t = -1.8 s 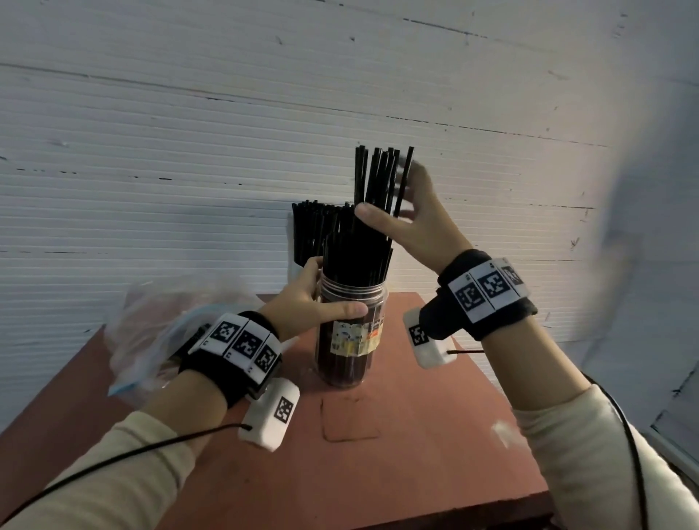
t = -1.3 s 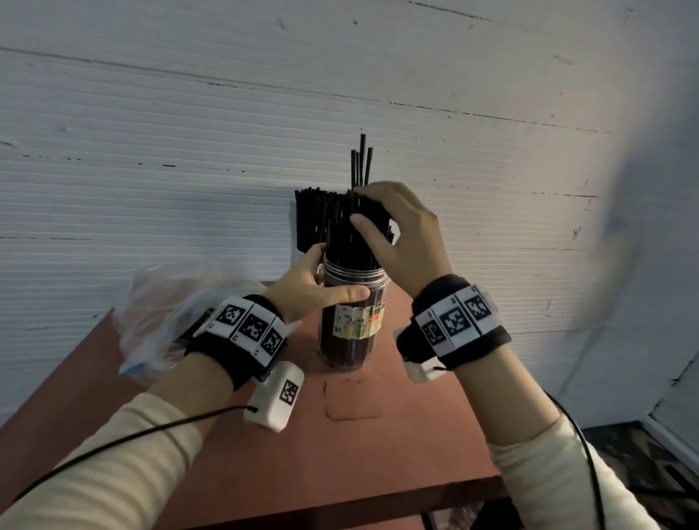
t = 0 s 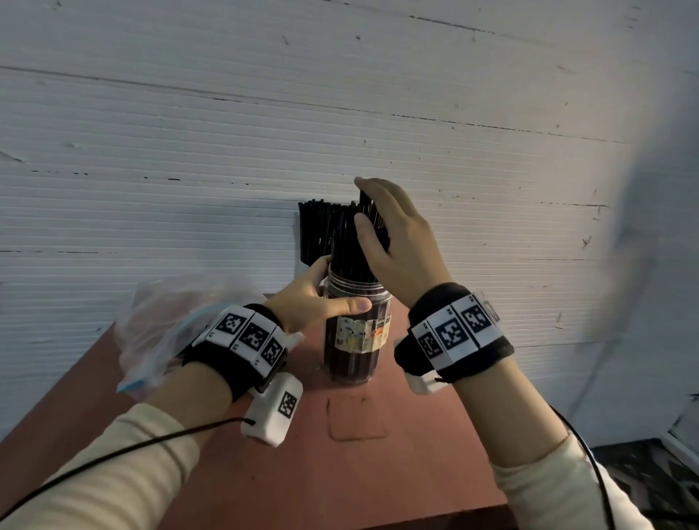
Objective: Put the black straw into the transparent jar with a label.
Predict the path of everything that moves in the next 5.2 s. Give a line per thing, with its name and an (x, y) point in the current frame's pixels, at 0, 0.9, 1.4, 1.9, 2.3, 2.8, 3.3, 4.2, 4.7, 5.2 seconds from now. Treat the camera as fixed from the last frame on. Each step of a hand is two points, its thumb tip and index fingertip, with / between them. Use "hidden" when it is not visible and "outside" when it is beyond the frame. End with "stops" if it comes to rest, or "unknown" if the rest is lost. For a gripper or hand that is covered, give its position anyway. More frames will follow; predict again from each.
transparent jar with a label: (356, 331) (357, 326) (355, 329) (344, 315) stops
bunch of black straws: hidden hidden hidden (227, 357) (217, 352) (223, 347) (270, 347) (298, 357) (287, 321) (408, 236)
clear plastic zip bag: (180, 325) (180, 325) (180, 325) (193, 347) (188, 341) (191, 345) (182, 326) stops
left hand: (373, 305)/(353, 261) (373, 301)/(355, 263) (373, 307)/(329, 249) (198, 348)/(225, 327) (184, 336)/(222, 304) (181, 340)/(220, 305) (257, 379)/(280, 320) (338, 345)/(321, 387) (328, 329)/(310, 365) (422, 330)/(373, 263)
right hand: (361, 212)/(359, 178) (354, 247)/(352, 221) (340, 233)/(346, 202) (219, 374)/(233, 359) (225, 388)/(221, 334) (240, 370)/(229, 360) (308, 367)/(267, 369) (280, 293)/(270, 274) (272, 302)/(314, 196) (363, 219)/(385, 240)

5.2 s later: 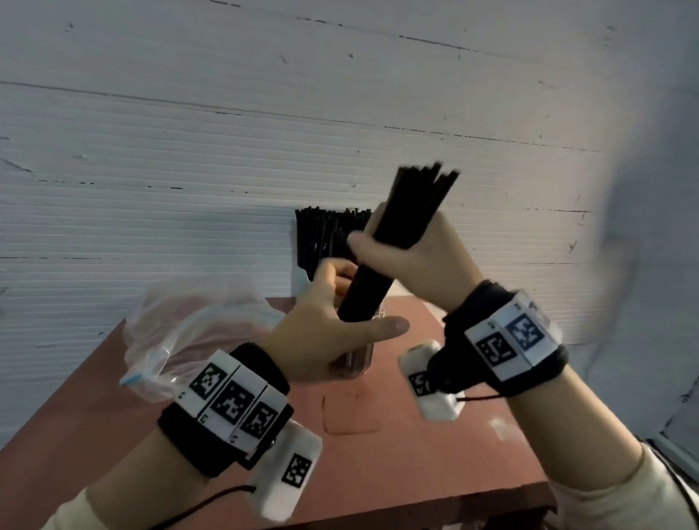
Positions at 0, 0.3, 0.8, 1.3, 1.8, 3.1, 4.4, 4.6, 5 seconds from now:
transparent jar with a label: (356, 348) (354, 327) (353, 333) stops
bunch of black straws: (394, 240) (426, 178) (400, 189) (398, 195) (410, 194) (374, 221) hidden hidden hidden
left hand: (408, 326)/(364, 265) (390, 294)/(317, 211) (379, 286)/(373, 266) (383, 282)/(365, 255) (372, 286)/(369, 267) (362, 304)/(344, 263) (366, 296)/(340, 262) (365, 296)/(341, 264) (361, 294)/(350, 264)
right hand: (353, 226)/(374, 244) (401, 154)/(410, 176) (380, 163)/(394, 185) (377, 175)/(391, 195) (385, 172)/(394, 192) (350, 219)/(374, 186) (367, 245)/(361, 226) (358, 260)/(357, 238) (354, 258)/(361, 219)

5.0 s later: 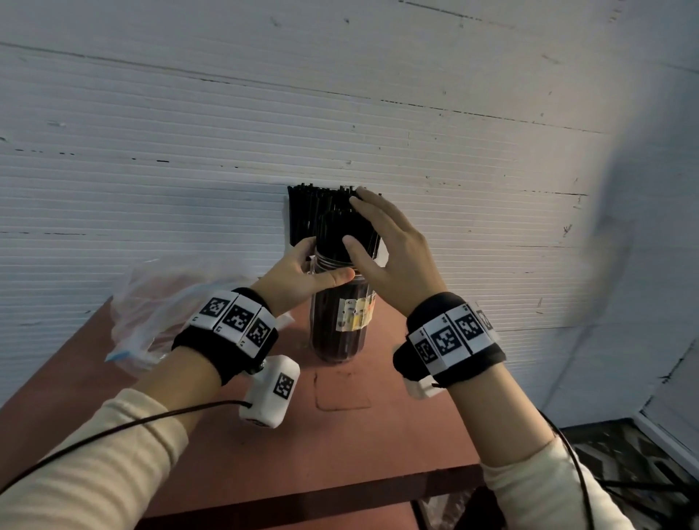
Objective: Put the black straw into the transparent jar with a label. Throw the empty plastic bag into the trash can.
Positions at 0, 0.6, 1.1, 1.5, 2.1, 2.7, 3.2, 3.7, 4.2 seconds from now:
transparent jar with a label: (342, 311) (375, 283) (403, 251) (392, 246) (376, 248) stops
clear plastic zip bag: (175, 306) (175, 306) (175, 306) (175, 306) (208, 319) (172, 319) (216, 251) (278, 241) (284, 242)
left hand: (355, 271)/(344, 242) (354, 255)/(350, 240) (329, 253)/(289, 236) (328, 254)/(302, 244) (227, 281)/(235, 261) (174, 306)/(182, 296) (189, 223)/(199, 207) (191, 221)/(171, 190) (240, 249)/(222, 199)
right hand: (348, 234)/(355, 194) (371, 259)/(390, 226) (399, 230)/(423, 216) (397, 227)/(435, 213) (259, 308)/(254, 303) (211, 342)/(207, 335) (225, 259)/(229, 206) (299, 253)/(305, 189) (296, 248)/(299, 202)

